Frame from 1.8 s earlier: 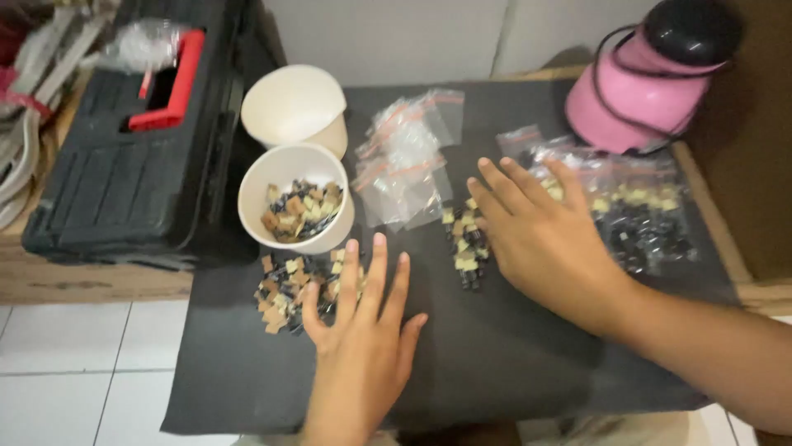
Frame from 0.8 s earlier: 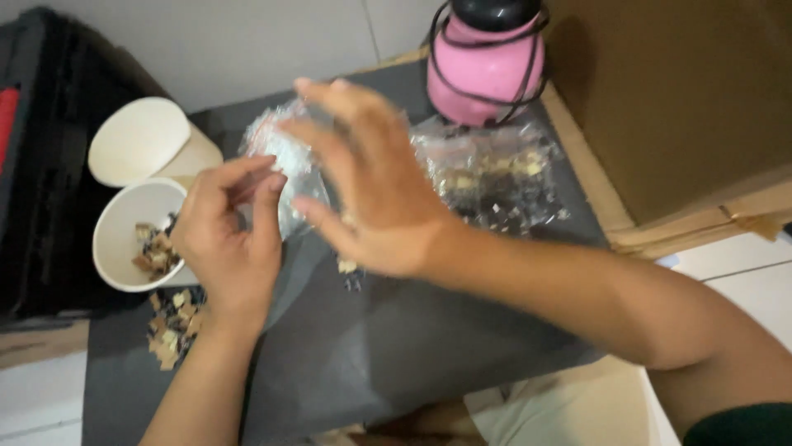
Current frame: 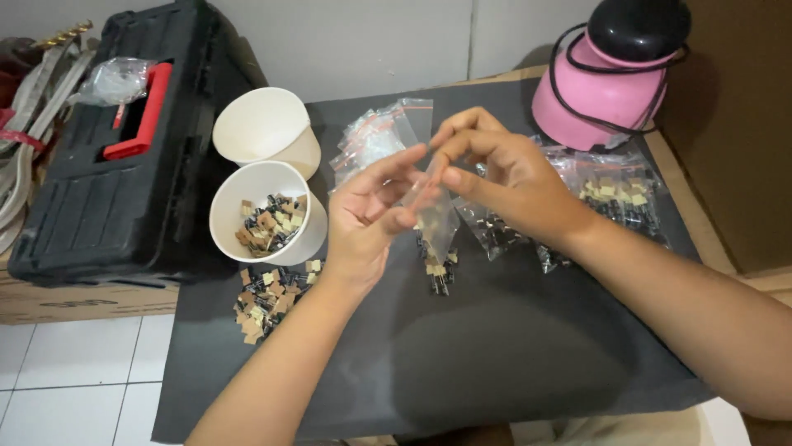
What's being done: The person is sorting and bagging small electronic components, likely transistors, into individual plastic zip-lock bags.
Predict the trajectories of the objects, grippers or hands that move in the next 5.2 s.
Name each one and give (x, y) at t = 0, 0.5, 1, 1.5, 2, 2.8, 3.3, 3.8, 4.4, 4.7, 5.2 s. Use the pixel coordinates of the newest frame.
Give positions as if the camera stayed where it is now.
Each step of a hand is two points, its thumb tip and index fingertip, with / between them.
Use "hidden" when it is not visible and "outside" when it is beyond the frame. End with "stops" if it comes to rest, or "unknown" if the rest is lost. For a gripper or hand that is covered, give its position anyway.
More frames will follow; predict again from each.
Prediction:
small clear zip-lock bag: (432, 211) (438, 212) (429, 228) (414, 263) (393, 203) (389, 183) (405, 181) (402, 187) (381, 177) (386, 178) (389, 183)
black capacitor with tan paper tab: hidden hidden hidden hidden hidden (434, 212) (434, 212) (434, 212) (434, 212) (429, 214) (443, 151)
left hand: (419, 217)/(415, 152) (441, 242)/(433, 175) (434, 238)/(430, 191) (424, 245)/(427, 225) (396, 187)/(379, 166) (358, 179)/(364, 137) (372, 193)/(384, 145) (431, 216)/(395, 159) (408, 175)/(381, 154) (415, 181)/(387, 159) (406, 177)/(387, 155)
right hand: (444, 179)/(436, 181) (438, 189)/(446, 181) (453, 213)/(432, 210) (445, 238)/(442, 245) (403, 246)/(432, 240) (449, 175)/(446, 177) (438, 170)/(436, 180) (438, 181)/(430, 194) (453, 200)/(437, 193) (442, 218)/(438, 211) (466, 148)/(465, 141)

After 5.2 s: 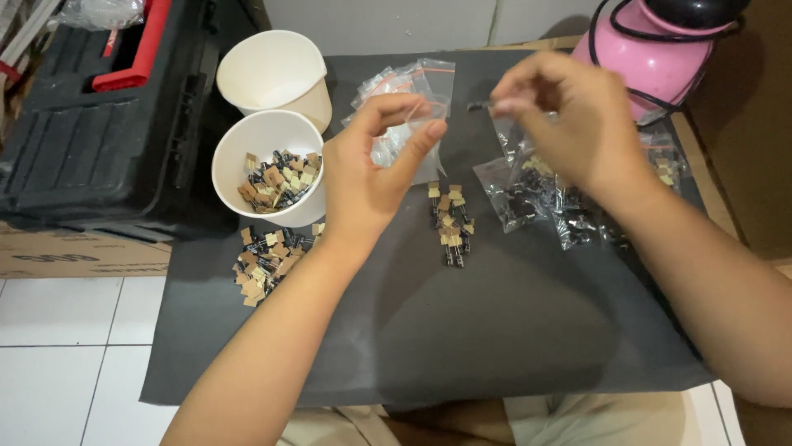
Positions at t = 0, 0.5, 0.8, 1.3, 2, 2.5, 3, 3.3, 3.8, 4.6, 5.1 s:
small clear zip-lock bag: (421, 139) (463, 151) (463, 159) (464, 162) (432, 154) (444, 157) (464, 104) (453, 96) (460, 107) (456, 171) (464, 175)
black capacitor with tan paper tab: (485, 107) hidden hidden hidden hidden (444, 177) (458, 136) (454, 133) (465, 132) (473, 181) (480, 179)
left hand: (441, 134)/(420, 106) (469, 164)/(466, 125) (466, 168)/(468, 140) (463, 164)/(463, 126) (441, 135)/(427, 125) (430, 125)/(454, 117) (441, 142)/(443, 137) (445, 138)/(434, 141) (452, 149)/(441, 134) (429, 133)/(467, 110) (461, 180)/(487, 119)
right hand: (503, 108)/(504, 99) (509, 113)/(489, 110) (493, 122)/(473, 118) (485, 131)/(465, 131) (496, 117)/(484, 106) (462, 165)/(456, 160) (474, 128)/(470, 123) (463, 152)/(464, 126) (489, 117)/(473, 101) (488, 145)/(476, 148) (485, 143)/(463, 143)

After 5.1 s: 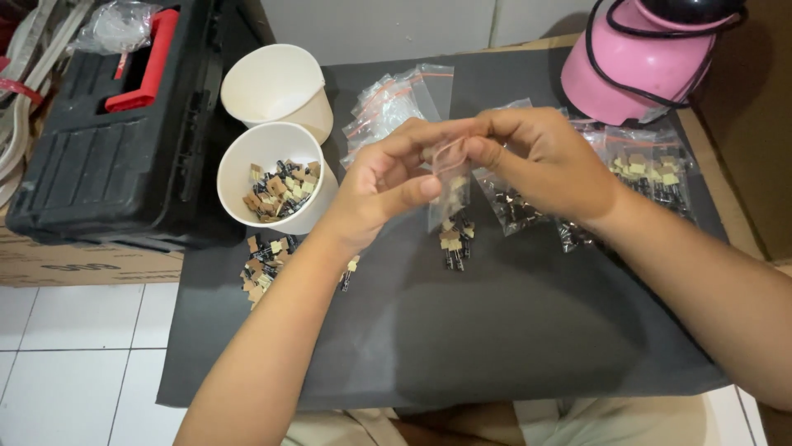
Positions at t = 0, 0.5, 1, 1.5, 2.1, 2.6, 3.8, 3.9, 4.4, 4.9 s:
small clear zip-lock bag: (449, 183) (450, 186) (414, 160) (408, 157) (412, 149) (456, 165) (457, 134) (460, 136) (452, 143) (456, 141)
black capacitor with tan paper tab: (458, 188) (437, 176) (417, 163) (414, 164) hidden hidden hidden hidden hidden hidden
black capacitor with tan paper tab: (429, 202) (429, 202) (429, 202) (432, 201) (476, 98) hidden hidden hidden hidden hidden
left hand: (443, 189)/(468, 129) (445, 182)/(462, 138) (406, 133)/(427, 100) (387, 126)/(424, 117) (408, 138)/(424, 93) (444, 168)/(464, 128) (438, 179)/(461, 138) (442, 182)/(461, 140) (441, 183)/(460, 156) (451, 183)/(461, 144)
right hand: (469, 152)/(450, 152) (486, 139)/(464, 140) (473, 141)/(464, 126) (453, 198)/(433, 195) (499, 83)/(496, 82) (480, 127)/(468, 119) (478, 120)/(477, 81) (480, 117)/(480, 76) (476, 133)/(470, 93) (480, 124)/(478, 93)

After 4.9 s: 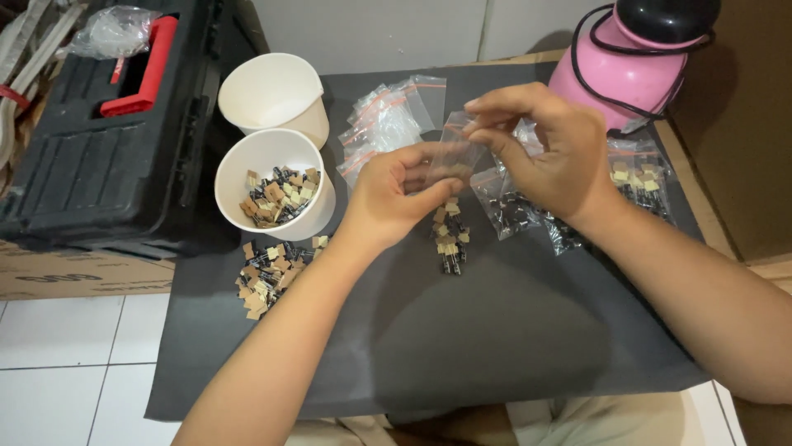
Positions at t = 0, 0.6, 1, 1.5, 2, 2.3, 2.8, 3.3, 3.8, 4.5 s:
small clear zip-lock bag: (455, 151) (450, 147) (456, 141) (452, 205) (451, 210) (436, 184) (423, 169) (406, 162) (440, 186) (443, 200)
black capacitor with tan paper tab: hidden hidden (452, 209) (452, 209) (452, 209) (452, 209) (452, 208) (458, 159) (459, 139) hidden
left hand: (450, 191)/(460, 154) (447, 186)/(454, 142) (432, 176)/(449, 129) (423, 170)/(471, 160) (441, 192)/(468, 167) (417, 153)/(449, 131) (402, 144)/(440, 125) (379, 124)/(407, 98) (438, 165)/(462, 151) (451, 181)/(472, 170)
right hand: (479, 135)/(478, 106) (478, 124)/(478, 90) (488, 112)/(487, 82) (473, 160)/(466, 131) (469, 169)/(463, 134) (472, 163)/(470, 144) (467, 213)/(457, 211) (481, 158)/(461, 148) (483, 128)/(486, 113) (462, 175)/(465, 162)

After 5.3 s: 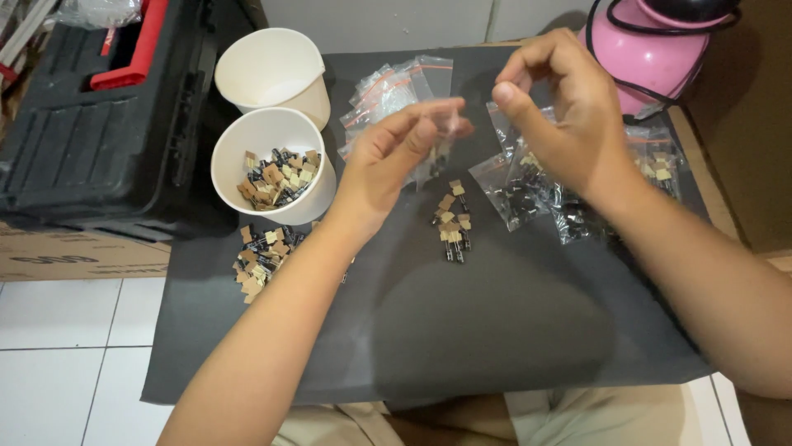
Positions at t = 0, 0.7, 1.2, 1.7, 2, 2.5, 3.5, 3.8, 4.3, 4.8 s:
small clear zip-lock bag: (436, 142) (419, 142) (417, 146) (459, 158) (456, 174) (451, 168) (411, 151) (408, 146) (409, 141) (426, 149)
black capacitor with tan paper tab: (458, 192) (458, 197) (458, 164) (460, 138) hidden hidden hidden hidden hidden hidden
black capacitor with tan paper tab: (443, 208) (443, 208) (443, 208) (443, 208) (443, 208) (443, 208) (443, 208) (428, 208) (426, 202) (501, 78)
left hand: (431, 126)/(460, 106) (406, 113)/(443, 94) (410, 116)/(440, 99) (451, 153)/(480, 142) (459, 158)/(486, 169) (446, 144)/(478, 138) (403, 108)/(428, 89) (397, 103)/(420, 82) (384, 93)/(410, 66) (409, 110)/(444, 94)
right hand: (501, 89)/(511, 75) (473, 209)/(459, 186) (479, 159)/(475, 146) (484, 132)/(481, 119) (471, 162)/(470, 149) (474, 144)/(462, 144) (465, 176)/(458, 166) (439, 197)/(436, 204) (443, 197)/(430, 189) (506, 73)/(523, 46)

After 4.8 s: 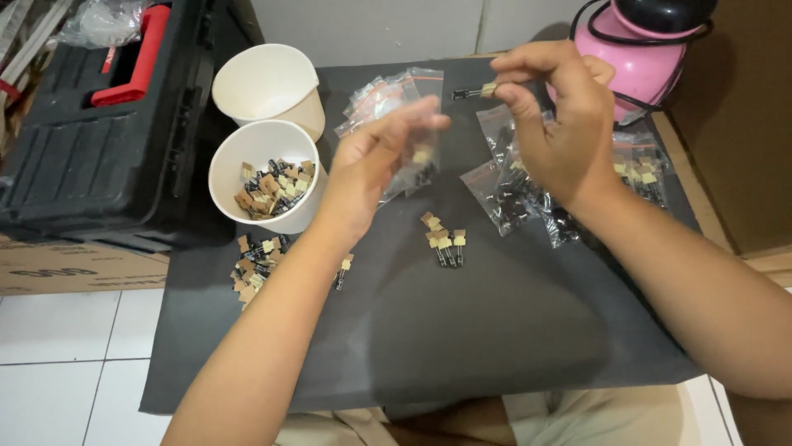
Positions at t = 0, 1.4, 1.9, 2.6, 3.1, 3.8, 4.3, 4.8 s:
small clear zip-lock bag: (416, 159) (436, 181) (443, 165) (450, 155) (457, 153) (458, 133) (439, 190) (444, 214)
left hand: (398, 121)/(432, 106) (431, 154)/(454, 151) (436, 158)/(457, 151) (438, 190)/(450, 118) (441, 174)/(456, 140) (437, 156)/(441, 149) (418, 144)/(449, 137) (439, 204)/(459, 171)
right hand: (490, 85)/(505, 60) (455, 163)/(434, 129) (448, 179)/(436, 146) (456, 146)/(457, 113) (470, 136)/(461, 110) (472, 121)/(480, 62) (457, 169)/(466, 152) (445, 189)/(467, 175)

